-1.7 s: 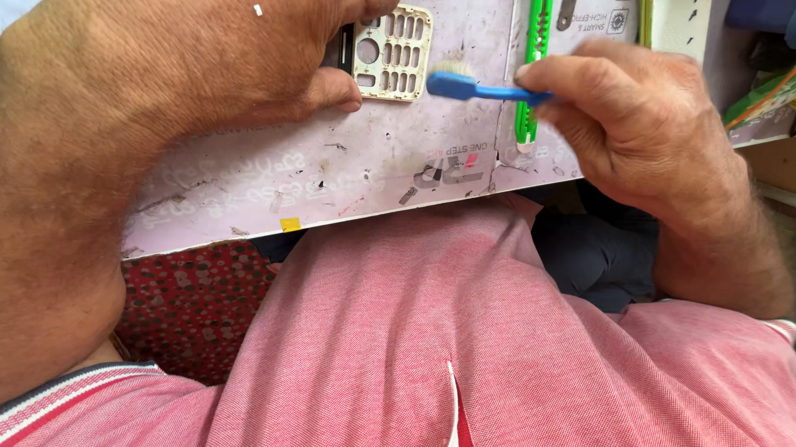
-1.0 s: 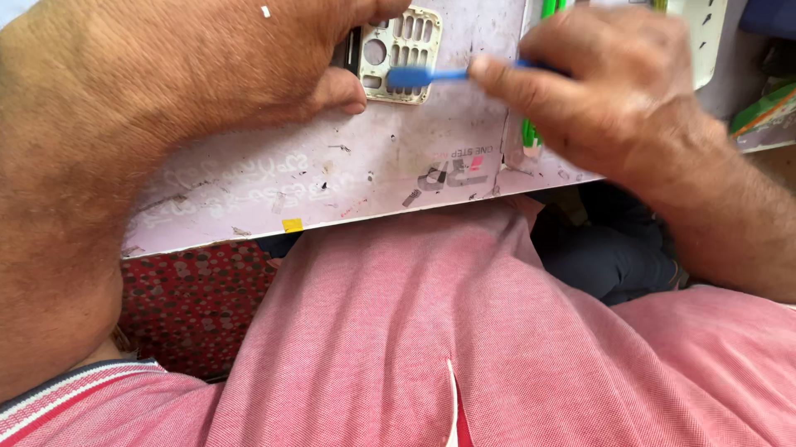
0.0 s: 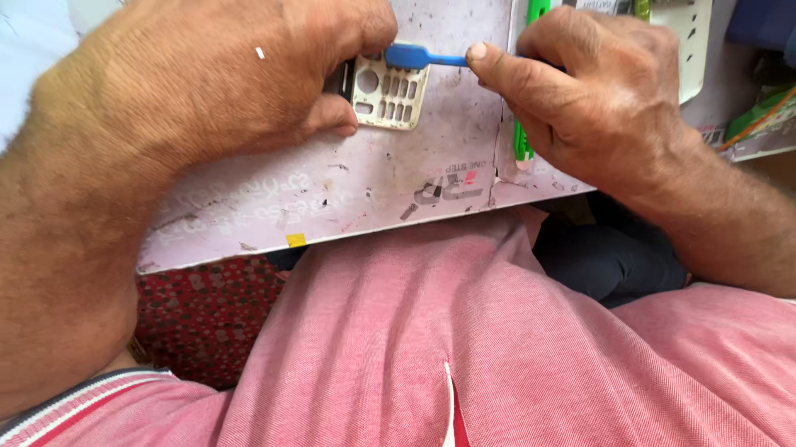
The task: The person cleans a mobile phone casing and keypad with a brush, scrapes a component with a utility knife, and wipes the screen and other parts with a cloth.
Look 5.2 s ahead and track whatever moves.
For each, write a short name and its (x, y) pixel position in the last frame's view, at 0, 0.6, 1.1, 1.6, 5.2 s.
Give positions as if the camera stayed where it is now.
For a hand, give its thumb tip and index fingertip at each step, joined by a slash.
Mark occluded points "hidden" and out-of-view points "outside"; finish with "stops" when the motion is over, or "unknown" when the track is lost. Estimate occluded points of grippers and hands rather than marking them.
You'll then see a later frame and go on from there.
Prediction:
blue toothbrush: (458, 61) (438, 55) outside hidden (521, 79)
white phone front casing: (358, 79) (355, 76) (355, 64) (299, 27) (299, 27)
left hand: (352, 120)/(370, 49) (350, 117)/outside (344, 119)/outside outside unknown
right hand: (499, 84)/(474, 69) (472, 89)/(453, 66) (581, 34)/(586, 1) outside (396, 72)/(408, 47)

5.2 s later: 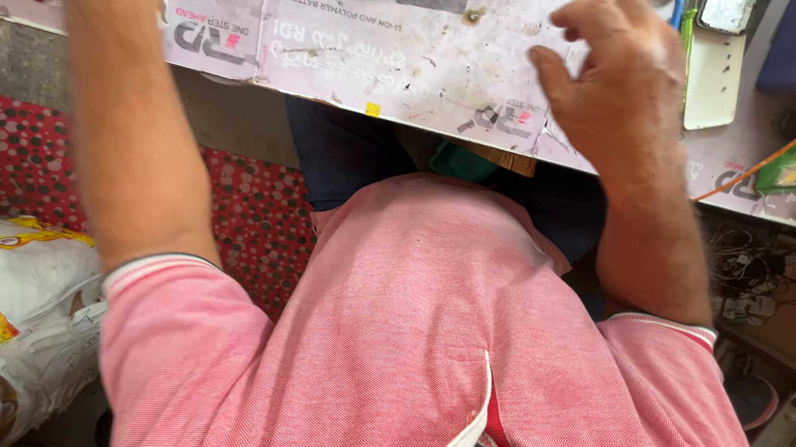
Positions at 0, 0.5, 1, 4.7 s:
white phone front casing: (457, 16) (457, 16) (457, 16) outside

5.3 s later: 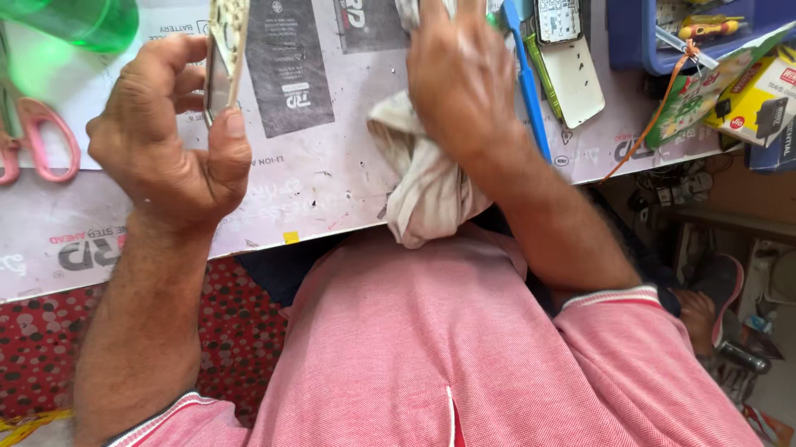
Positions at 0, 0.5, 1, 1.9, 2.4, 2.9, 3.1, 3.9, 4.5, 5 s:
white phone front casing: (225, 52) (227, 76) (259, 89) (257, 80) (183, 127) (186, 129) (206, 126) (299, 112) hidden hidden
off-white cloth rag: (429, 168) (409, 178) (381, 172) (394, 180) (395, 177) (370, 175) (380, 212) (383, 198) (356, 205) (428, 185)
left hand: (241, 102)/(185, 36) (229, 98)/(201, 50) (177, 68)/(249, 43) (197, 54)/(246, 52) (119, 93)/(195, 118) (166, 103)/(189, 100) (193, 91)/(187, 95) (306, 158)/(271, 92) unknown
right hand: (423, 40)/(428, 20) (350, 65)/(343, 52) (341, 98)/(320, 60) (348, 93)/(334, 70) (361, 102)/(360, 94) (266, 118)/(246, 90) (257, 168)/(231, 142) (366, 142)/(371, 117) (299, 126)/(293, 117) (423, 142)/(432, 124)

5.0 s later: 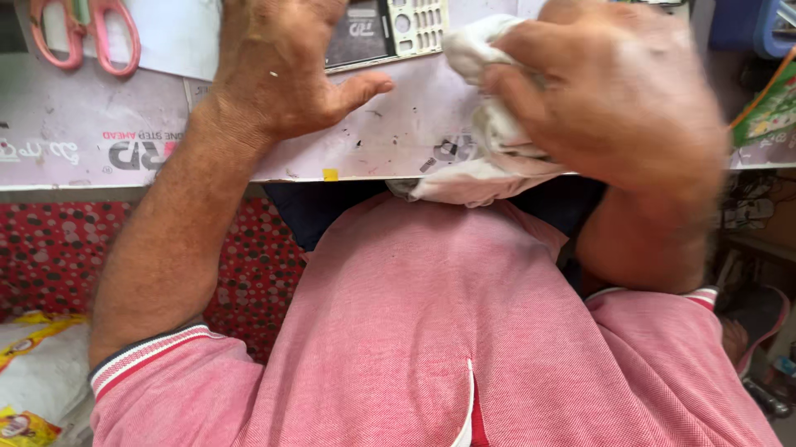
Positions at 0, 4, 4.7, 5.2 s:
off-white cloth rag: (495, 130) (461, 153) (460, 155) (466, 142)
right hand: (500, 79)/(512, 61) (434, 55)/(426, 42) (403, 45)/(403, 30) unknown

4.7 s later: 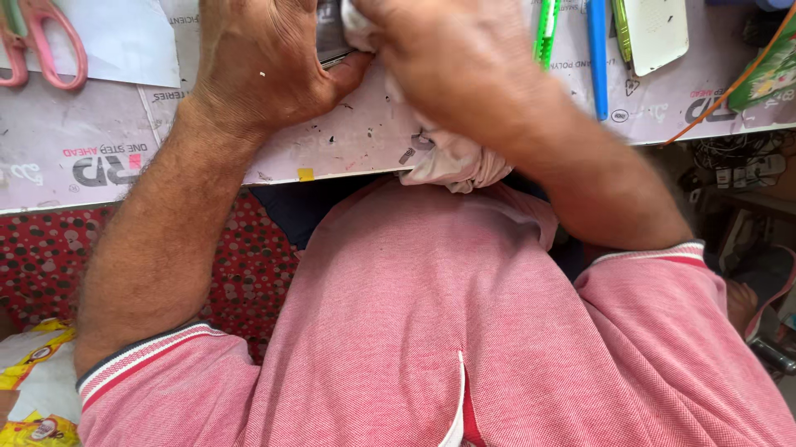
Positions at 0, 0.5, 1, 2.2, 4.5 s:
white phone front casing: hidden (347, 21) outside (285, 6) hidden
off-white cloth rag: (445, 147) (448, 133) (451, 115) hidden (460, 92)

